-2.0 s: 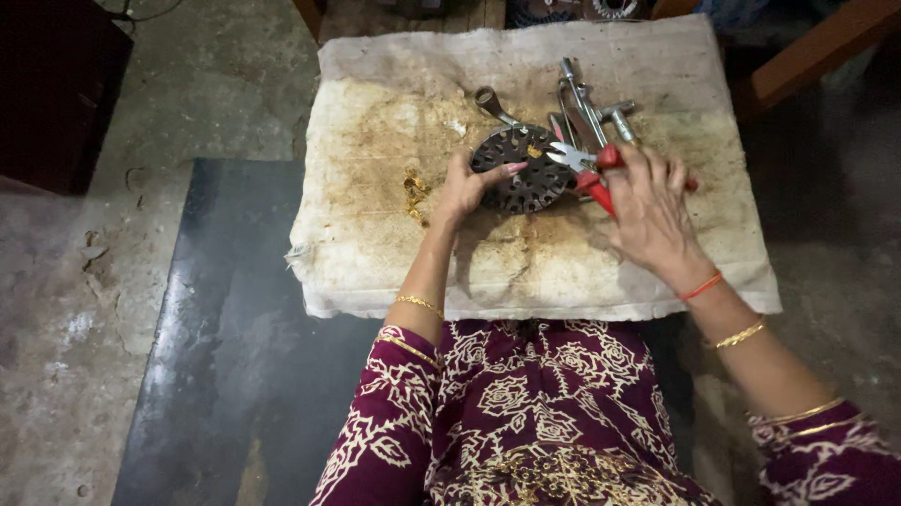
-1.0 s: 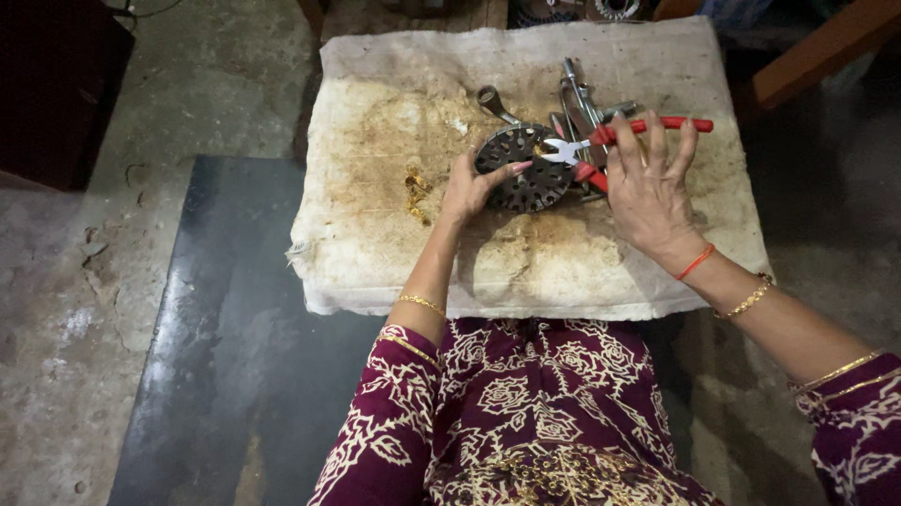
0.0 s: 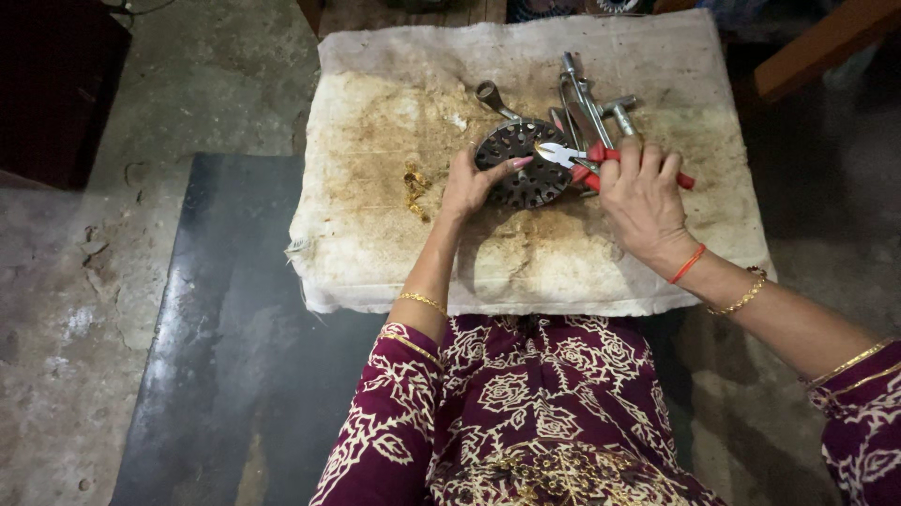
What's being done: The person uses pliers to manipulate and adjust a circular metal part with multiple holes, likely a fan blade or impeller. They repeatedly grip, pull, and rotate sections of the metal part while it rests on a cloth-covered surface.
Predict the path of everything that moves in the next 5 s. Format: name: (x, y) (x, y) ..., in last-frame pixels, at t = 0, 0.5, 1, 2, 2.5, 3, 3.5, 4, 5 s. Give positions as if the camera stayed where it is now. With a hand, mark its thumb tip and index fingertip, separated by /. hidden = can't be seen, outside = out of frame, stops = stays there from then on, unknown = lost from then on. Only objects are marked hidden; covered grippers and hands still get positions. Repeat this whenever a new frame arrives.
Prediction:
red-handled pliers: (588, 164) (588, 168) (563, 207) (475, 173) (532, 186) (579, 199) (576, 194) (574, 197) (582, 190)
round slotted metal disc: (524, 164) (524, 163) (529, 163) (532, 149) (535, 150) (529, 163) stops
left hand: (522, 163)/(507, 140) (520, 164)/(509, 147) (516, 166)/(503, 153) (504, 179)/(485, 161) (510, 167)/(505, 159) (526, 164)/(515, 153) (526, 163)/(515, 151) (526, 164)/(514, 144) (522, 155)/(517, 151)
right hand: (617, 178)/(625, 171) (618, 205)/(611, 200) (600, 249)/(559, 235) (494, 200)/(503, 202) (566, 212)/(534, 206) (603, 233)/(574, 220) (605, 221)/(575, 198) (594, 226)/(577, 216) (595, 213)/(592, 191)

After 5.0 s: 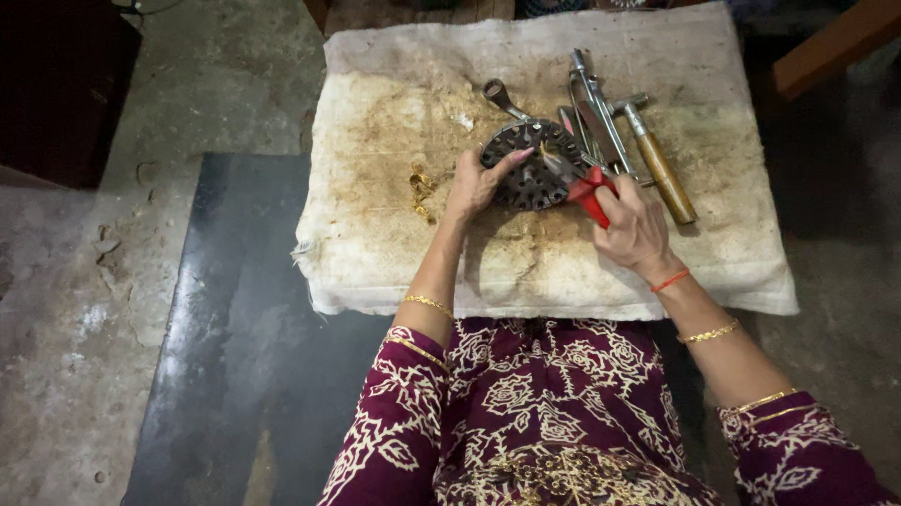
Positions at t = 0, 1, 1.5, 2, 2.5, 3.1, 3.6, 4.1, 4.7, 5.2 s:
red-handled pliers: (587, 190) (490, 200) (468, 186) (488, 205) (523, 210) (588, 180) (596, 195) (616, 187) (604, 191) (619, 197)
left hand: (526, 155)/(522, 150) (521, 160)/(526, 149) (495, 150)/(522, 164) (523, 154)/(516, 142) (526, 155)/(512, 142) (486, 132)/(491, 154) (485, 132)/(489, 171) (481, 132)/(486, 163) (479, 132)/(481, 157) (486, 129)/(491, 162)
right hand: (600, 213)/(597, 190) (519, 232)/(519, 208) (498, 218)/(496, 190) (520, 240)/(509, 205) (548, 246)/(555, 230) (618, 207)/(627, 201) (626, 219)/(628, 203) (645, 205)/(649, 189) (578, 161)/(604, 137) (545, 153)/(565, 137)

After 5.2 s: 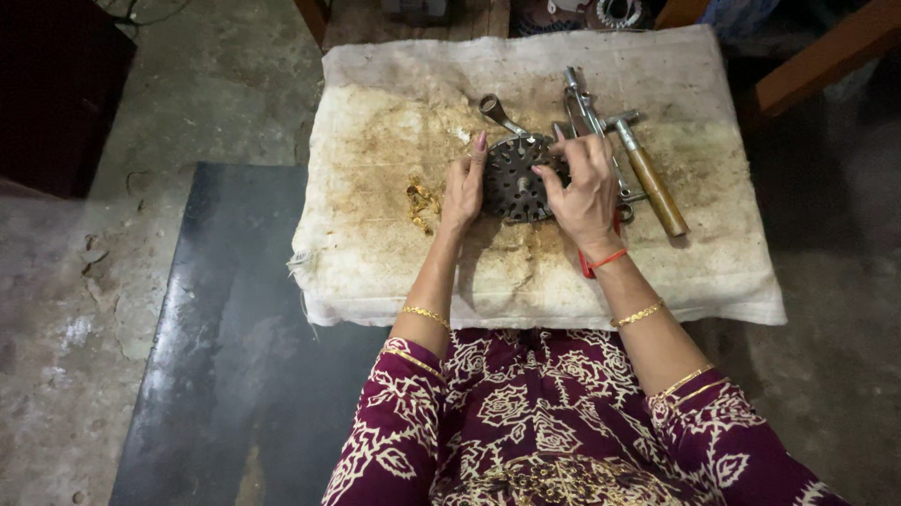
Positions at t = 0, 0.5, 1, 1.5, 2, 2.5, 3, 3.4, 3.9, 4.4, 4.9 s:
left hand: (479, 143)/(484, 175) (484, 145)/(491, 167) (481, 143)/(487, 149) (485, 145)/(490, 134) (485, 145)/(490, 142) (485, 146)/(488, 136) (485, 144)/(489, 149) (485, 144)/(492, 164) (485, 145)/(490, 151) (484, 143)/(493, 148) (484, 145)/(489, 137)
right hand: (537, 167)/(557, 153) (535, 165)/(552, 169) (539, 171)/(546, 166) (530, 172)/(550, 165) (540, 167)/(552, 166) (548, 165)/(556, 165) (538, 166)/(546, 168) (537, 172)/(548, 181) (564, 168)/(564, 166) (548, 178)/(556, 197) (530, 176)/(532, 181)

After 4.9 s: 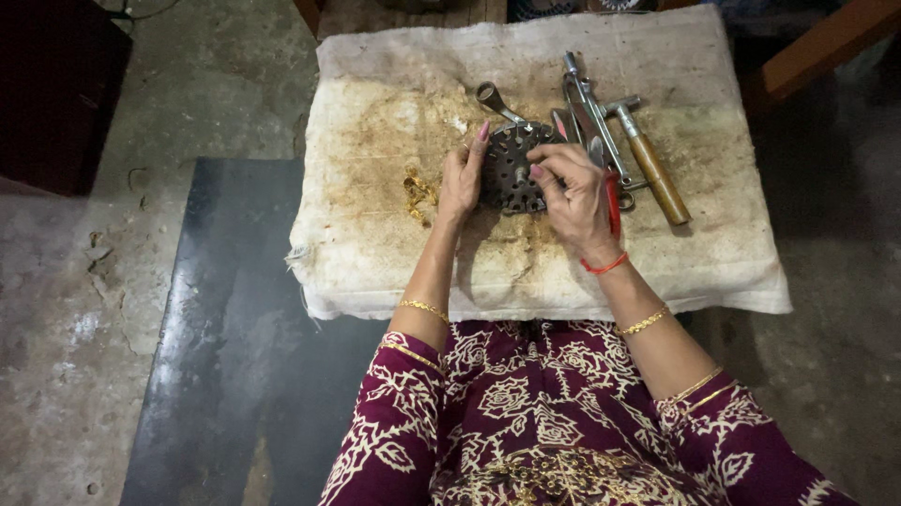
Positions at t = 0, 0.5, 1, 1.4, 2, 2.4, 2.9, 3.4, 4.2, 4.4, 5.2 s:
round slotted metal disc: (520, 169) (518, 167) (525, 165) (534, 146) (537, 163) (523, 172) (525, 171) (525, 171) (521, 171) (521, 172) (514, 165)
left hand: (481, 136)/(487, 127) (482, 131)/(492, 149) (499, 137)/(497, 156) (492, 150)/(492, 144) (488, 164)/(480, 152) (489, 144)/(491, 136) (490, 146)/(497, 136) (491, 143)/(490, 157) (486, 144)/(490, 137) (487, 143)/(492, 136) (498, 144)/(472, 122)
right hand: (527, 166)/(530, 171) (530, 154)/(526, 159) (530, 158)/(532, 170) (491, 164)/(488, 176) (446, 204)/(443, 177) (558, 102)/(557, 104) (558, 127)/(551, 124) (559, 143)/(551, 141) (549, 148)/(532, 143) (551, 145)/(537, 144) (546, 112)/(549, 138)

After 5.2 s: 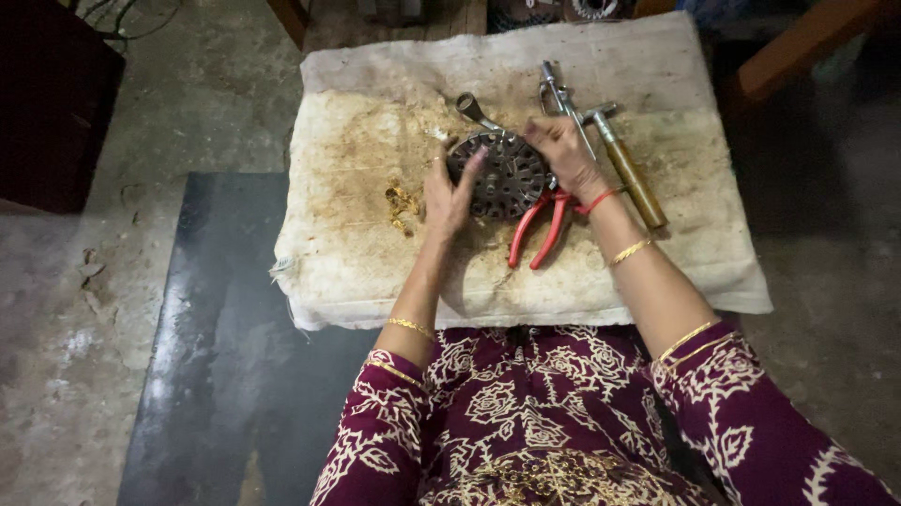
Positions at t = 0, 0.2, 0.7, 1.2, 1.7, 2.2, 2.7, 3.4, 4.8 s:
left hand: (482, 155)/(457, 135) (524, 186)/(475, 127) (520, 131)/(509, 134) (532, 130)/(505, 135) (525, 134)/(502, 142) (525, 136)/(512, 146) (536, 133)/(509, 138) (536, 130)/(524, 136) (516, 134)/(507, 135)
right hand: (529, 124)/(533, 149) (510, 150)/(517, 152) (531, 130)/(525, 147) (533, 124)/(534, 145) (530, 125)/(519, 131) (529, 122)/(522, 139) (532, 126)/(517, 135) (529, 122)/(522, 137) (525, 126)/(522, 140)

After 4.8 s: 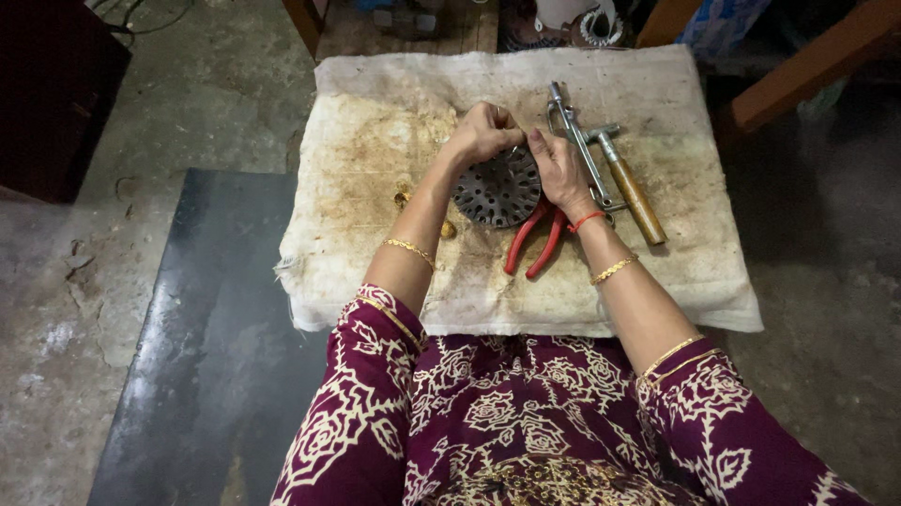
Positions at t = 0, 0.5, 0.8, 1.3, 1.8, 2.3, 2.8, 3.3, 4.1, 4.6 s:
left hand: (522, 138)/(513, 139) (523, 138)/(518, 136) (512, 116)/(496, 127) (522, 183)/(490, 142) (512, 164)/(492, 156) (499, 177)/(495, 156) (493, 174)/(494, 158) (504, 168)/(495, 157) (487, 152)/(478, 155) (489, 153)/(482, 158)

